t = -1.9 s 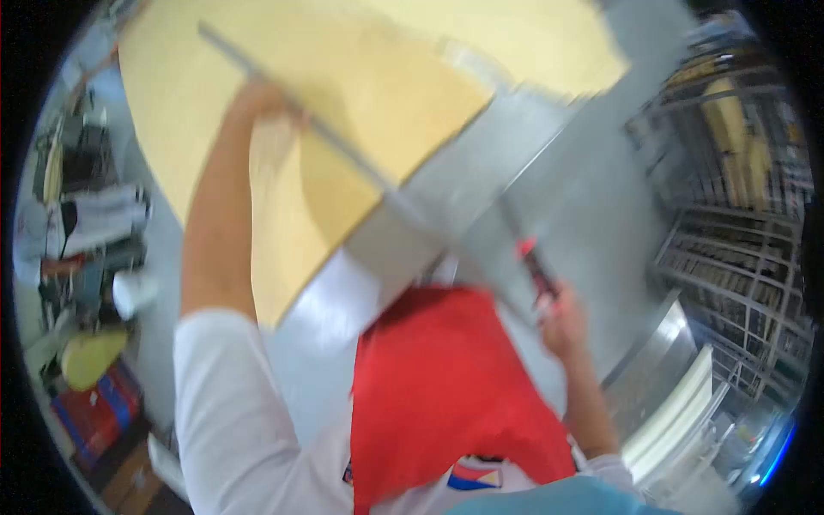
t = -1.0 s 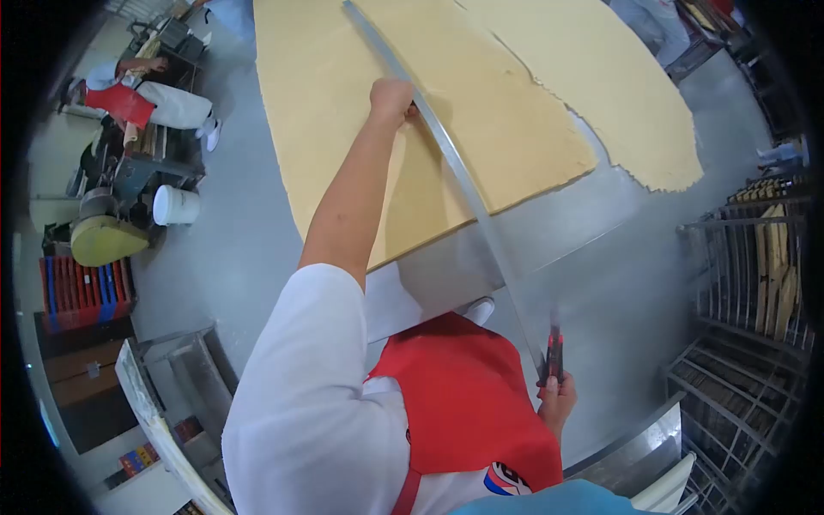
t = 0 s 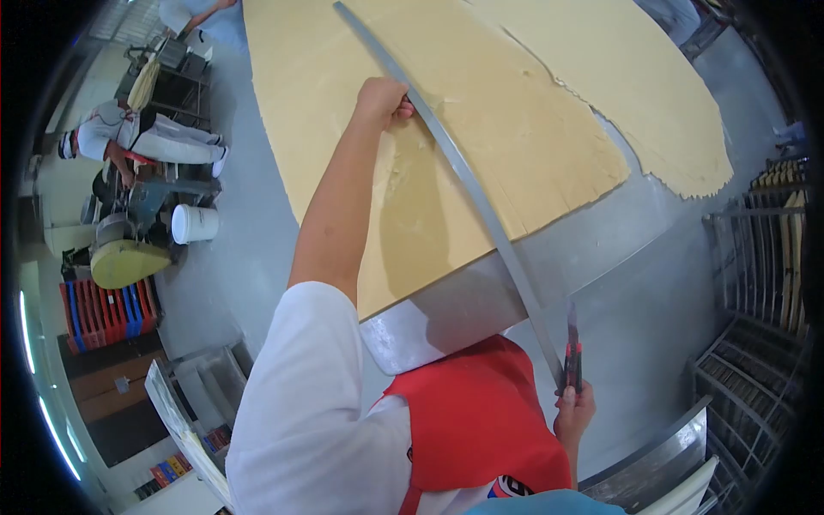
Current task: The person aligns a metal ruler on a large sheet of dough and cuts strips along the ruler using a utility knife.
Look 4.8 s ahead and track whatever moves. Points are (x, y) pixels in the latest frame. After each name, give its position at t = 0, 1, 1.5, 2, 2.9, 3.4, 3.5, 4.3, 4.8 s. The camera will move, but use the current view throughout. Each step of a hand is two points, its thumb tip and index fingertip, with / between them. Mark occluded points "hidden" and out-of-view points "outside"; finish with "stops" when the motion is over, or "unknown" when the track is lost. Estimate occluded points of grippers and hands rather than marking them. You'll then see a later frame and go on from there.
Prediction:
long metal ruler: (471, 185) (474, 187) (474, 193) (484, 215) (498, 217) (489, 215) (491, 214) (450, 172) (464, 183)
red and black utility knife: (573, 359) (575, 359) (572, 360) (573, 357) (579, 352) (577, 351) (579, 352) (627, 334) (636, 215)
left hand: (405, 89)/(410, 95) (406, 85)/(378, 66) (422, 93)/(390, 61) (427, 110)/(407, 68) (440, 132)/(413, 71) (413, 121)/(398, 78) (427, 133)/(407, 90) (433, 135)/(430, 92) (438, 147)/(445, 98)
right hand: (571, 385)/(570, 380) (573, 386)/(572, 383) (571, 388)/(570, 385) (570, 388)/(571, 384) (579, 378)/(578, 374) (578, 376)/(576, 373) (577, 377)/(575, 374) (617, 365)/(625, 351) (636, 274)/(631, 239)

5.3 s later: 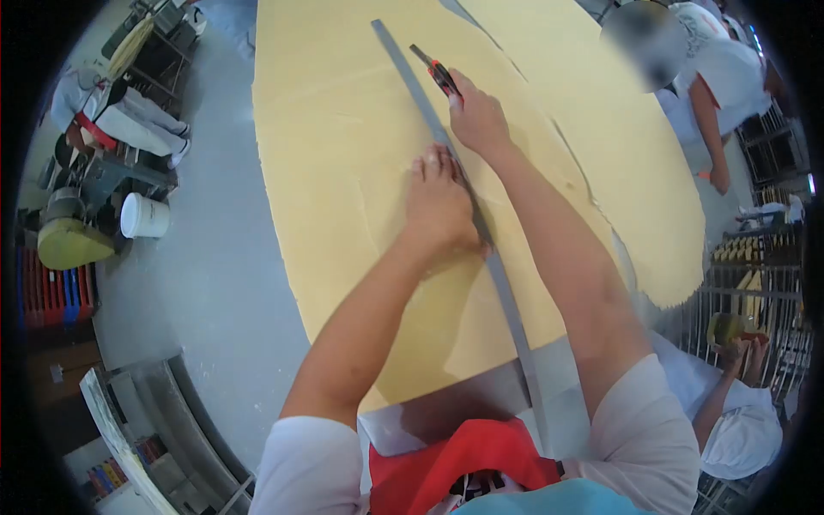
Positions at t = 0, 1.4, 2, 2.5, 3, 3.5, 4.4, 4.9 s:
long metal ruler: (484, 238) (461, 187) (468, 203) (496, 273) (485, 287) (509, 314) (495, 311) (490, 306)
red and black utility knife: (442, 77) (388, 26) (416, 64) (511, 267) (547, 383) (557, 424) (550, 432) (544, 432)
left hand: (477, 246)/(446, 161) (476, 239)/(444, 162) (474, 245)/(445, 164) (470, 241)/(448, 184) (461, 232)/(455, 185) (470, 242)/(461, 187) (433, 166)/(436, 173) (435, 165)/(434, 168)
right hand: (452, 97)/(452, 70) (398, 32)/(396, 24) (429, 67)/(422, 62) (534, 300)/(523, 266) (559, 416)/(558, 388) (555, 446)/(558, 440) (548, 455)/(548, 446) (541, 455)/(540, 448)

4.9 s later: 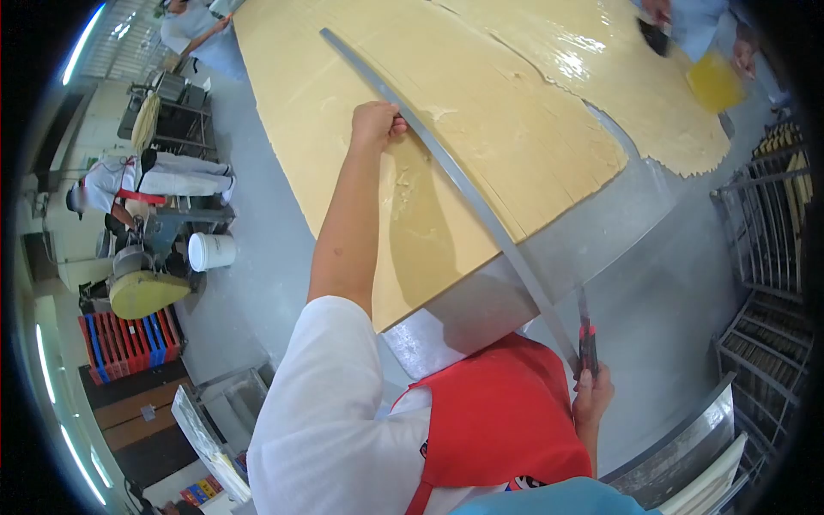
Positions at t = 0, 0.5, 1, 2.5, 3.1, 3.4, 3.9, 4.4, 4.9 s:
long metal ruler: (474, 200) (474, 198) (475, 198) (486, 218) (485, 216) (477, 202) (428, 141) (404, 115) (402, 112)
red and black utility knife: (587, 342) (586, 341) (587, 342) (587, 347) (599, 346) (611, 258) (359, 46) (332, 35) (331, 34)
left hand: (396, 105)/(398, 107) (399, 106)/(399, 108) (397, 106)/(400, 110) (427, 149)/(389, 97) (425, 157)/(396, 100) (434, 162)/(392, 97) (430, 158)/(386, 100) stops
right hand: (586, 370)/(588, 364) (588, 368)/(588, 362) (588, 368)/(589, 362) (587, 373)/(591, 366) (596, 371)/(598, 363) (614, 294)/(612, 281) (374, 57)/(370, 39) (346, 39)/(342, 29) (342, 36)/(339, 29)

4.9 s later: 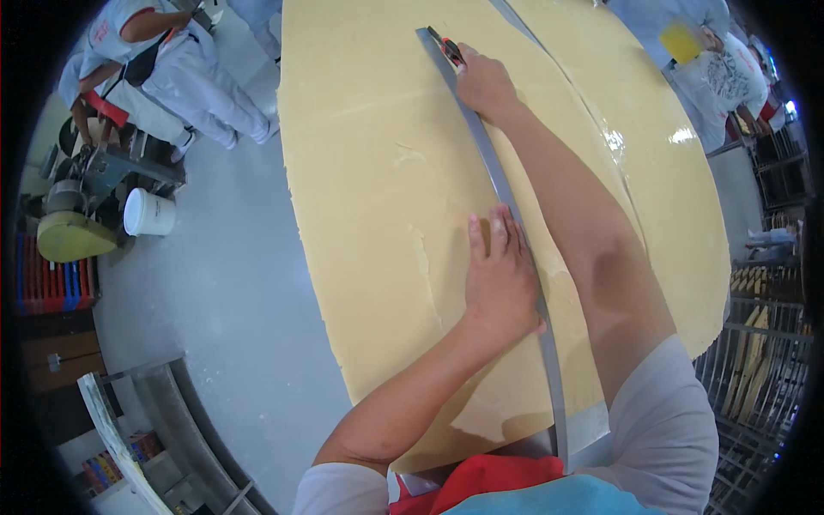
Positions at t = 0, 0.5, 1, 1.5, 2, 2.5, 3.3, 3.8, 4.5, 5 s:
long metal ruler: (525, 251) (525, 248) (537, 298) (540, 352) (528, 355) (562, 394) (542, 385) (543, 389) (537, 392) (539, 398)
red and black utility knife: (449, 50) (442, 36) (515, 163) (579, 427) (592, 486) (579, 491) (564, 487) stops
left hand: (535, 320)/(511, 225) (535, 323)/(513, 230) (527, 326)/(513, 234) (530, 324)/(507, 258) (525, 316)/(521, 258) (538, 229)/(510, 227) (504, 229)/(505, 237) (506, 234)/(495, 228) (513, 274)/(483, 218) (508, 302)/(487, 214)
right hand: (466, 65)/(463, 49) (464, 41)/(455, 46) (535, 180)/(525, 168) (587, 454)/(589, 427) (592, 506)/(603, 487) (575, 510)/(576, 501) (560, 506)/(562, 497) stops

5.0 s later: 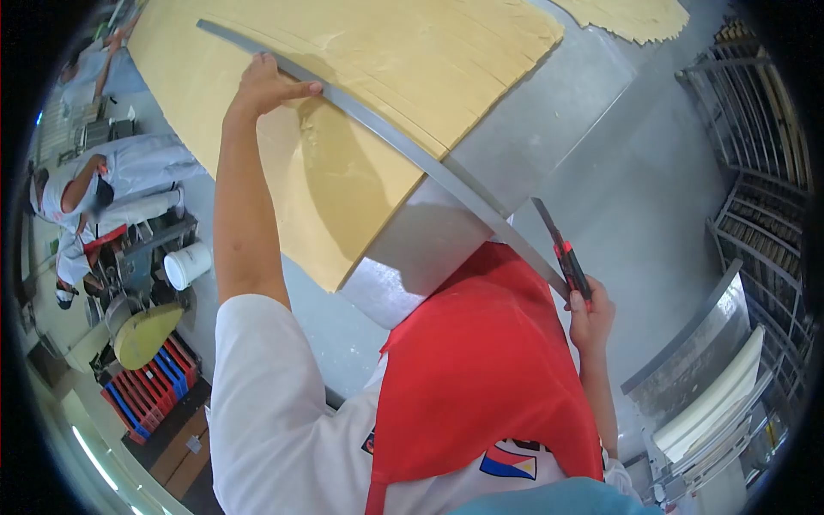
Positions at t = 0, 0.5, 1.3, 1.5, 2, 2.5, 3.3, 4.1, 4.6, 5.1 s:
long metal ruler: (398, 142) (399, 142) (306, 77) (291, 68) (277, 62) (281, 64) (389, 119) (396, 129) (366, 120) (367, 138)
red and black utility knife: (568, 261) (567, 260) (224, 19) (209, 18) (205, 19) (197, 27) (418, 140) (588, 254) (586, 261) (577, 276)
left hand: (319, 92)/(271, 60) (317, 97)/(268, 59) (316, 98)/(264, 63) (313, 91)/(268, 62) (309, 94)/(266, 62) (311, 93)/(265, 63) (324, 97)/(292, 66) (320, 99)/(308, 63) (303, 55)/(262, 66) (286, 74)/(281, 84)
right hand: (574, 291)/(578, 278) (576, 288)/(580, 276) (240, 22)/(231, 11) (222, 18)/(218, 12) (215, 16)/(213, 12) (206, 23)/(212, 22) (473, 179)/(436, 136) (597, 296)/(606, 266) (584, 295)/(589, 279) (574, 313)/(580, 295)

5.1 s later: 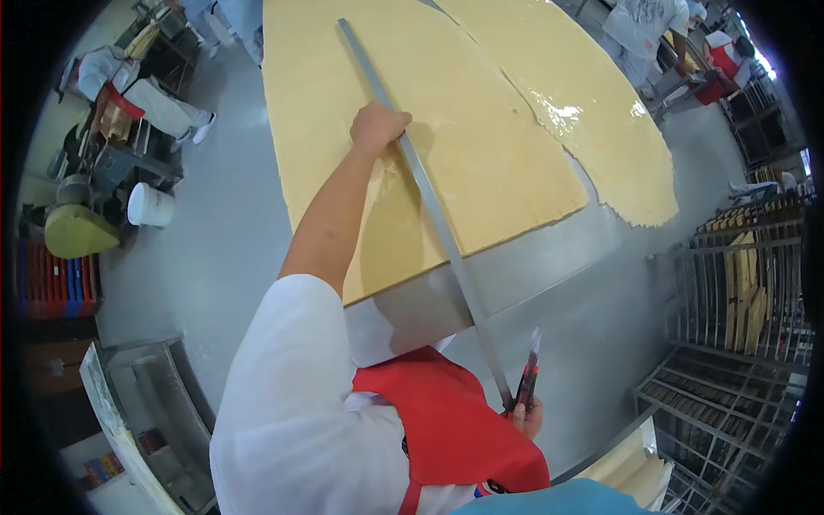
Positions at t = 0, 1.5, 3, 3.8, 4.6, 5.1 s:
long metal ruler: (434, 209) (432, 211) (442, 222) (425, 184) (393, 115) (393, 119)
red and black utility knife: (528, 377) (519, 374) (523, 372) (454, 122) (352, 25) (348, 21)
left hand: (403, 122)/(389, 125) (396, 116)/(376, 112) (403, 147)/(379, 96) (407, 162)/(385, 100) (405, 156)/(382, 102) (404, 156)/(379, 104)
right hand: (520, 404)/(524, 394) (519, 397)/(521, 391) (524, 394)/(524, 387) (467, 152)/(474, 126) (359, 31)/(358, 25) (352, 24)/(357, 25)

